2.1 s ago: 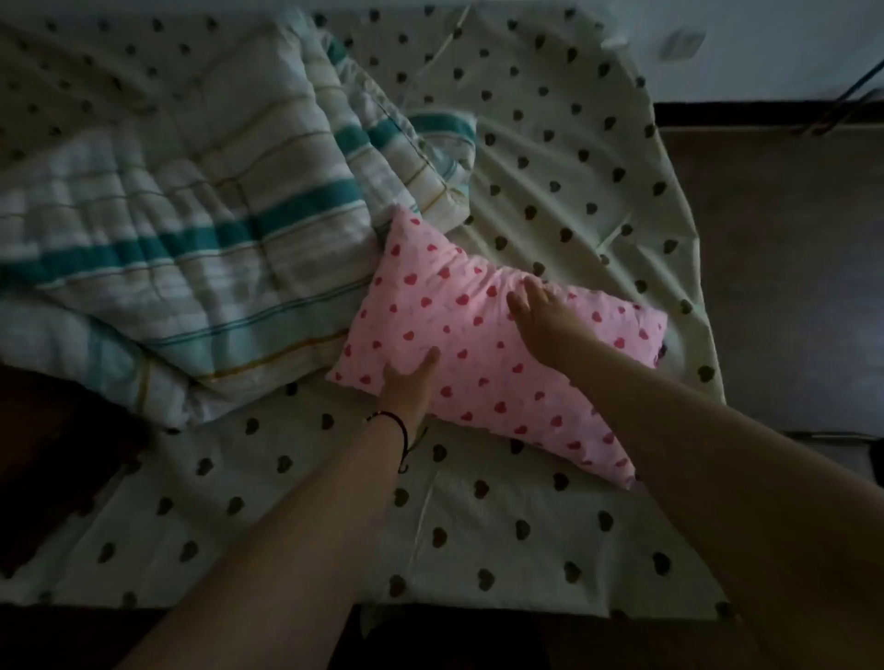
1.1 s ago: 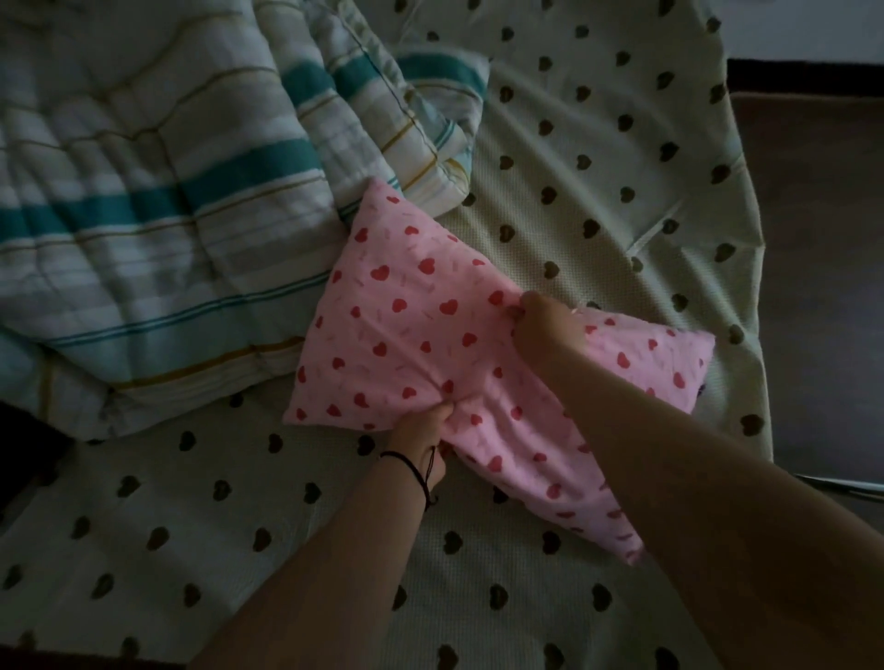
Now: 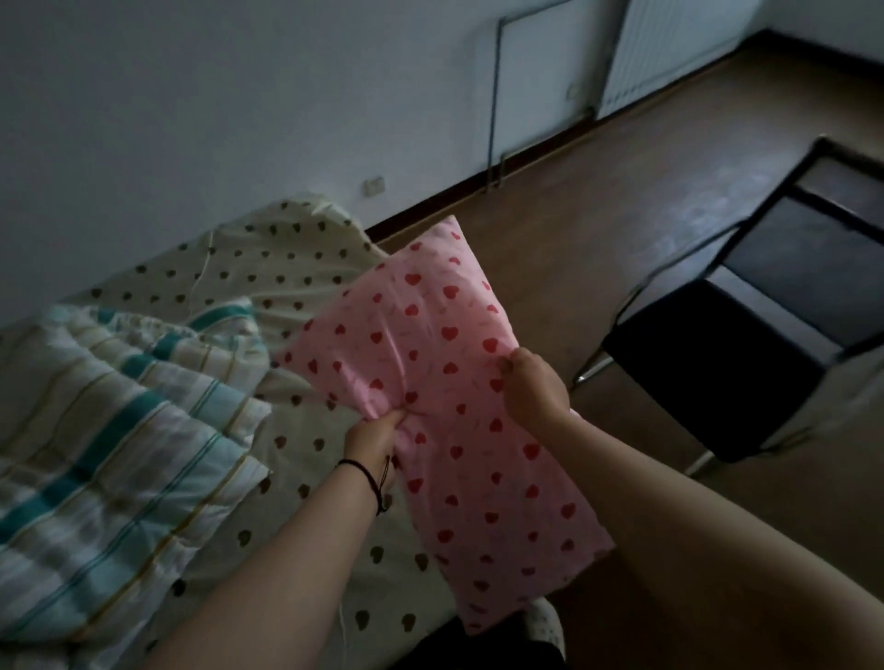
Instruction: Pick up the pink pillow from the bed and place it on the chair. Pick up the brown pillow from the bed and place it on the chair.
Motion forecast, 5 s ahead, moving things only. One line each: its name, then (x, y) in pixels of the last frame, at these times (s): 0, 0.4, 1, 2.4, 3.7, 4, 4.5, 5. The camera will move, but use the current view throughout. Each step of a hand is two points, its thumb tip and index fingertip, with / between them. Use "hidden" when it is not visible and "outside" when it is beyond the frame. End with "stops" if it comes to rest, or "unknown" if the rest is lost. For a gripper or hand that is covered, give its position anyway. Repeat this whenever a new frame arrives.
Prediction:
pink pillow with hearts: (453, 414) (621, 381) (764, 334) (784, 317) (852, 509) hidden hidden hidden
left hand: (416, 410)/(410, 423) (588, 344)/(577, 353) (737, 290)/(720, 294) (800, 246)/(782, 241) (449, 592)/(375, 574) outside outside outside
right hand: (511, 357)/(513, 372) (698, 331)/(689, 349) (844, 310)/(824, 313) (844, 246)/(838, 255) (471, 518)/(424, 465) outside outside outside

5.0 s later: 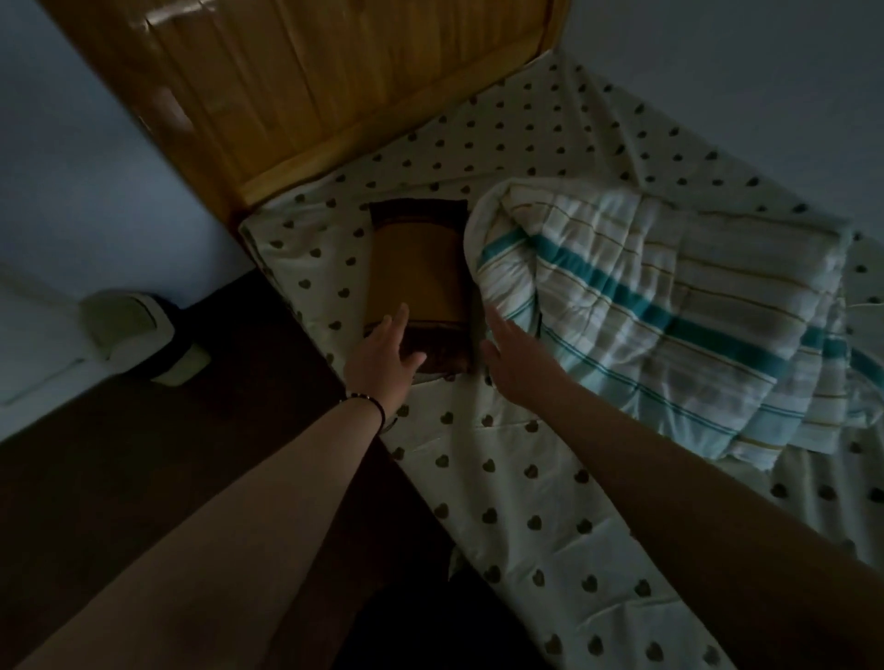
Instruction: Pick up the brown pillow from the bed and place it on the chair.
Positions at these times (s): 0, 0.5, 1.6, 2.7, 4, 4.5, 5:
brown pillow: (418, 283) (418, 283) (411, 278) (494, 333) outside outside outside
left hand: (422, 347)/(400, 300) (398, 292)/(378, 267) (385, 266)/(382, 272) (455, 304)/(444, 320) outside outside outside
right hand: (480, 338)/(487, 300) (434, 288)/(449, 285) (443, 265)/(439, 268) (544, 365)/(541, 371) outside unknown

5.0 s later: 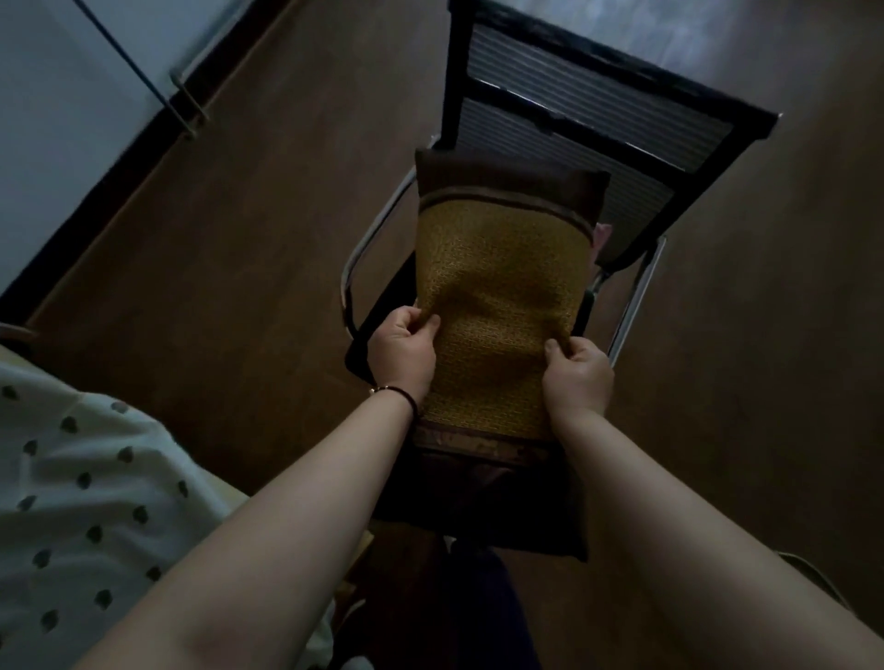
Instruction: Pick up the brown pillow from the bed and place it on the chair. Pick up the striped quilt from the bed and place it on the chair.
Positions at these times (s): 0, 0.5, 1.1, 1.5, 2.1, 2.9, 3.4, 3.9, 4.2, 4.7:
left hand: (435, 314)/(434, 320) (477, 352)/(456, 311) (399, 289)/(380, 254) (115, 493)/(100, 459) outside outside outside outside outside outside
right hand: (552, 335)/(548, 341) (538, 359)/(550, 313) (421, 276)/(433, 237) (235, 439)/(216, 407) outside unknown

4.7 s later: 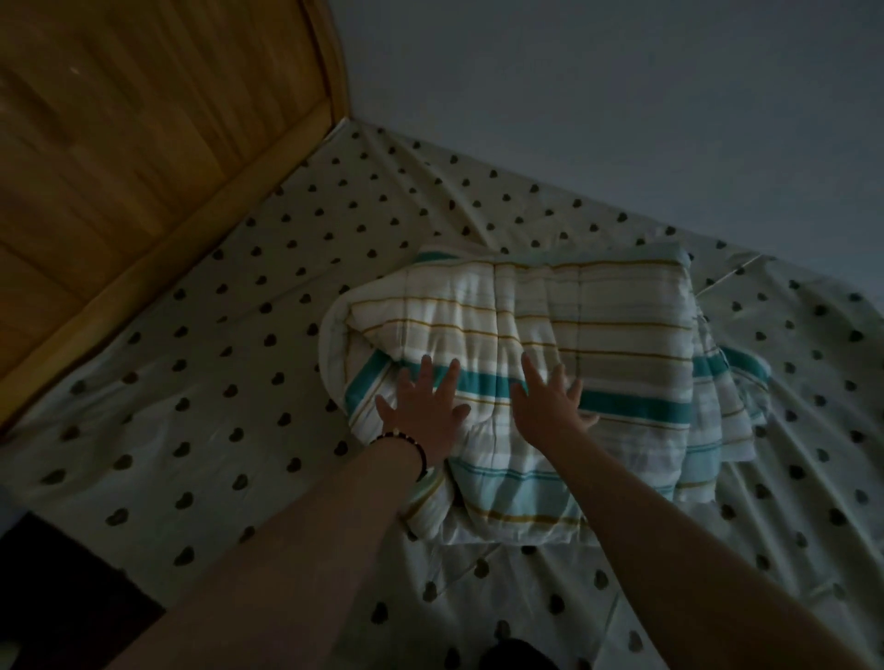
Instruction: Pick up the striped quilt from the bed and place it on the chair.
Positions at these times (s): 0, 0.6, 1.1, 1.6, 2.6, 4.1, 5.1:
striped quilt: (532, 391) (532, 391) (532, 391) (521, 396) (510, 401) (498, 397) (573, 372)
left hand: (463, 396)/(450, 356) (484, 337)/(446, 311) (518, 349)/(485, 326) (501, 346)/(439, 325) (480, 352)/(472, 347) (435, 363)/(388, 352) (582, 324)/(581, 324)
right hand: (517, 382)/(524, 350) (570, 334)/(589, 310) (622, 316)/(659, 289) (613, 341)/(676, 319) (547, 347)/(565, 334) (563, 364)/(583, 356) (655, 338)/(658, 342)

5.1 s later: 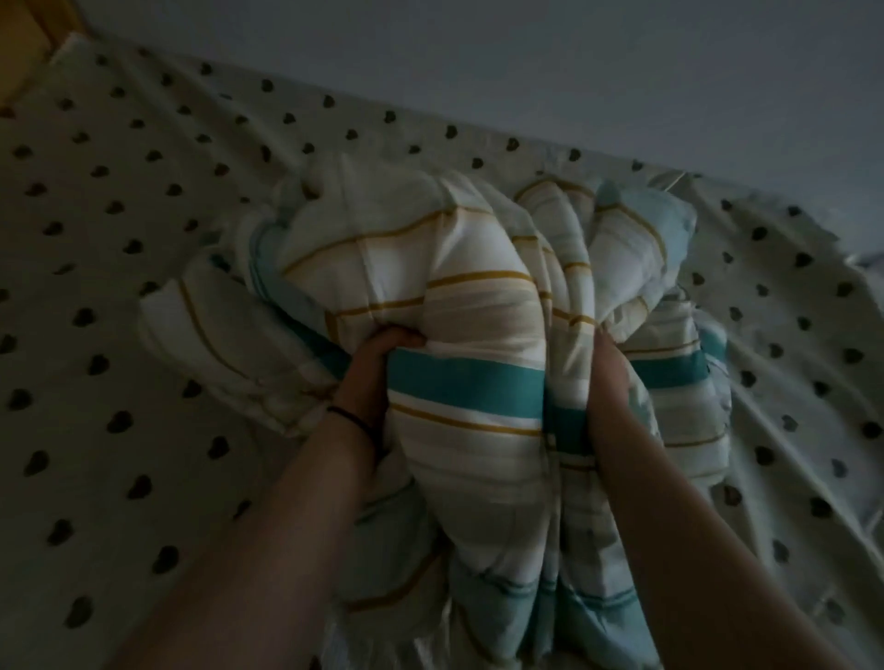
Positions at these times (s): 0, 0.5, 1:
left hand: (422, 343)/(424, 340) (398, 353)/(319, 372) (384, 376)/(371, 395)
right hand: (568, 330)/(574, 331) (549, 325)/(559, 323) (548, 328)/(569, 310)

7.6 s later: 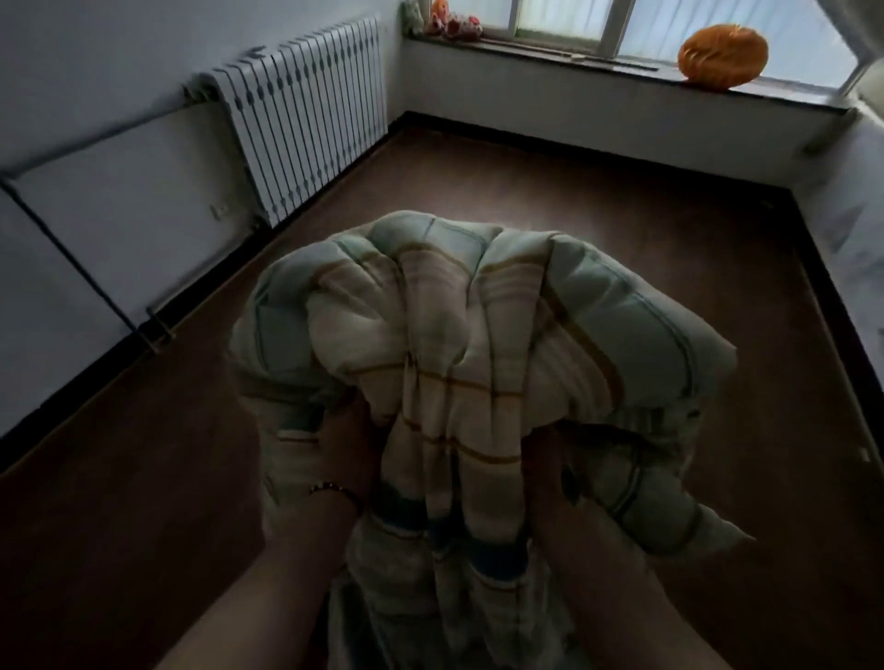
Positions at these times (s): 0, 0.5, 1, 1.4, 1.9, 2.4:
striped quilt: hidden hidden (465, 452) (459, 462) (466, 472) (445, 525)

